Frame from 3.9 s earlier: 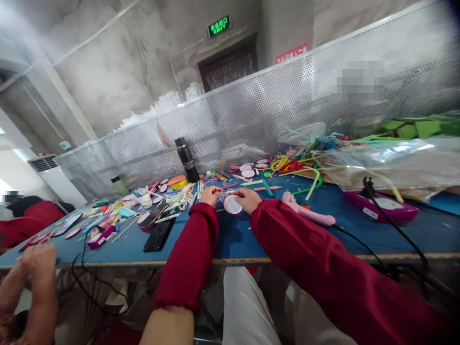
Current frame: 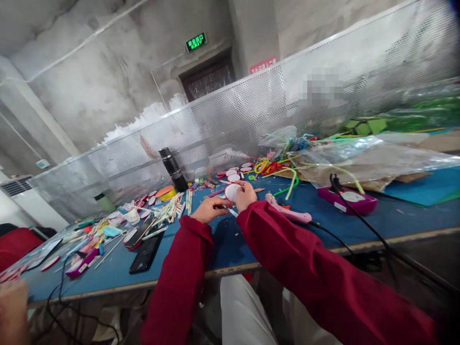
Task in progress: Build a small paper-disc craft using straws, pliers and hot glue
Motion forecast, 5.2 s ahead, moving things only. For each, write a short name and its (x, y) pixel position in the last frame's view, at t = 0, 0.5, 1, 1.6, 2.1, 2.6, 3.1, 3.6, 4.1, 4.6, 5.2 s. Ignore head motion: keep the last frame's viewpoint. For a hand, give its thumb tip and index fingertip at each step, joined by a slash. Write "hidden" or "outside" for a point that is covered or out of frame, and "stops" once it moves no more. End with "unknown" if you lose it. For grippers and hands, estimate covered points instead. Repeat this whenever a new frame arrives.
white paper-disc craft with red rim and stick: (233, 193) (234, 190) (225, 197) (222, 203) (221, 204) (221, 203) (222, 200) (229, 195) (228, 195) (225, 197) (221, 202)
left hand: (232, 213)/(233, 206) (229, 212)/(233, 205) (218, 203)/(226, 202) (212, 196)/(219, 191) (212, 196)/(219, 193) (210, 198)/(219, 194) (211, 202)/(220, 197) (223, 215)/(232, 212) (222, 215)/(231, 212) (222, 211)/(225, 210) (208, 189)/(211, 187)
right hand: (236, 184)/(236, 182) (235, 181)/(237, 179) (228, 190)/(227, 186) (225, 196)/(226, 191) (224, 197)/(225, 192) (224, 196)/(226, 191) (224, 187)/(225, 185) (235, 182)/(237, 181) (230, 186)/(236, 187) (229, 191)/(235, 189) (224, 195)/(228, 191)

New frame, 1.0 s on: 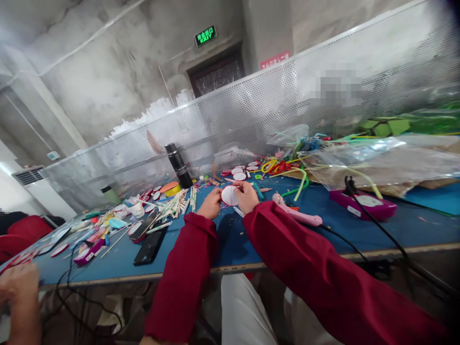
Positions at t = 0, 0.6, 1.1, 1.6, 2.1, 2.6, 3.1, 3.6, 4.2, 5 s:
white paper-disc craft with red rim and stick: (230, 196) (226, 201) (226, 202) (226, 201) (227, 198) (234, 193) (233, 193) (230, 195) (226, 200) (225, 203)
left hand: (222, 201)/(230, 200) (217, 194)/(225, 189) (217, 193)/(224, 190) (214, 196)/(224, 192) (216, 200)/(225, 195) (227, 213)/(237, 210) (226, 212)/(235, 210) (227, 209)/(229, 208) (213, 186)/(216, 185) (223, 194)/(223, 193)
right hand: (234, 188)/(233, 184) (230, 194)/(231, 189) (229, 195)/(230, 190) (230, 194)/(232, 189) (229, 185)/(230, 183) (241, 181)/(242, 180) (236, 184)/(242, 185) (234, 189)/(241, 187) (229, 193)/(234, 189) (227, 195)/(228, 196)

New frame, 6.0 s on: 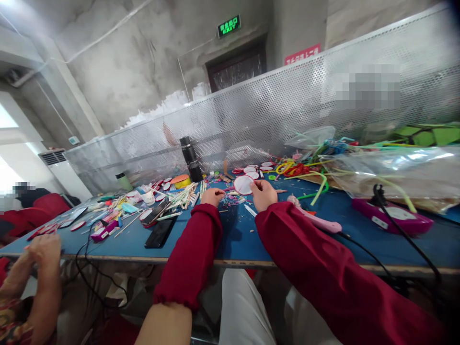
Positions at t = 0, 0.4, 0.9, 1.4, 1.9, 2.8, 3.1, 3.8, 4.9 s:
white paper-disc craft with red rim and stick: (244, 185) (243, 188) (243, 188) (243, 188) (242, 190) (243, 190) (242, 190) (240, 202) (239, 205)
left hand: (224, 196)/(225, 194) (223, 197)/(225, 195) (218, 196)/(219, 195) (222, 197)/(223, 196) (226, 198)/(230, 197) (225, 194)/(226, 194) (226, 197)/(228, 196) (220, 186)/(223, 188) (240, 193)/(235, 195)
right hand: (251, 183)/(252, 186) (250, 185)/(250, 187) (251, 185)/(250, 187) (250, 185)/(249, 188) (250, 186)/(249, 189) (250, 186)/(249, 188) (249, 187)/(248, 189) (242, 194)/(241, 196) (237, 197)/(238, 198)

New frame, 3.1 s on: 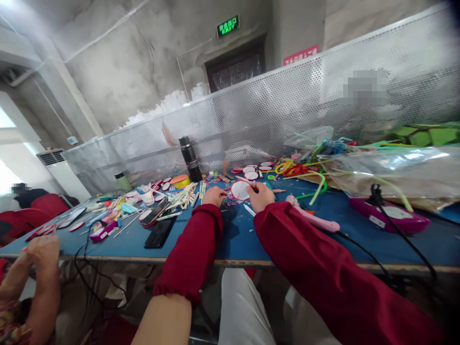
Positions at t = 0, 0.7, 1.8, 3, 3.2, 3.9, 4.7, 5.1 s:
white paper-disc craft with red rim and stick: (241, 190) (239, 202) (238, 205) (239, 204) (238, 202) (242, 197) stops
left hand: (225, 197)/(227, 196) (220, 186)/(222, 188) (239, 193)/(235, 195) (236, 193)/(231, 191) (235, 190)/(231, 190) (234, 191)/(238, 188) (235, 197)/(236, 190) (235, 198)/(235, 188)
right hand: (248, 187)/(247, 189) (241, 194)/(240, 196) (237, 197)/(237, 198) (234, 194)/(235, 191) (234, 192)/(236, 189) unknown

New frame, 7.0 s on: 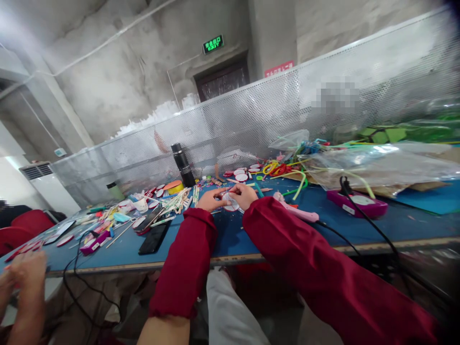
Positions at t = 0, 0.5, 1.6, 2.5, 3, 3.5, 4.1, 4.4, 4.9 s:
white paper-disc craft with red rim and stick: (230, 202) (230, 200) (239, 187) (239, 187) (232, 192) (229, 198) stops
right hand: (230, 194)/(231, 194) (231, 193)/(227, 189) (246, 181)/(245, 179) (245, 181)/(247, 180) (236, 185)/(237, 183) (231, 191)/(233, 189) stops

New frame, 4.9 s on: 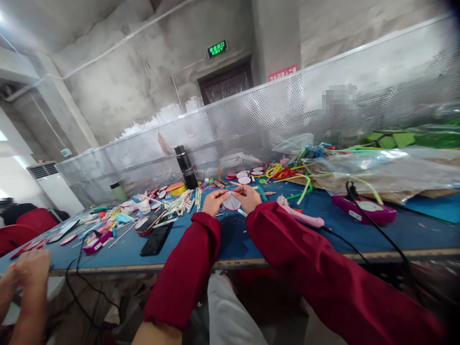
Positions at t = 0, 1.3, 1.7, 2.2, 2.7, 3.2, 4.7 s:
left hand: (228, 192)/(228, 192) (222, 193)/(221, 194) (223, 191)/(222, 193) (223, 191)/(223, 194) (236, 202)/(232, 200) (236, 206)/(230, 193) (234, 199)/(231, 200)

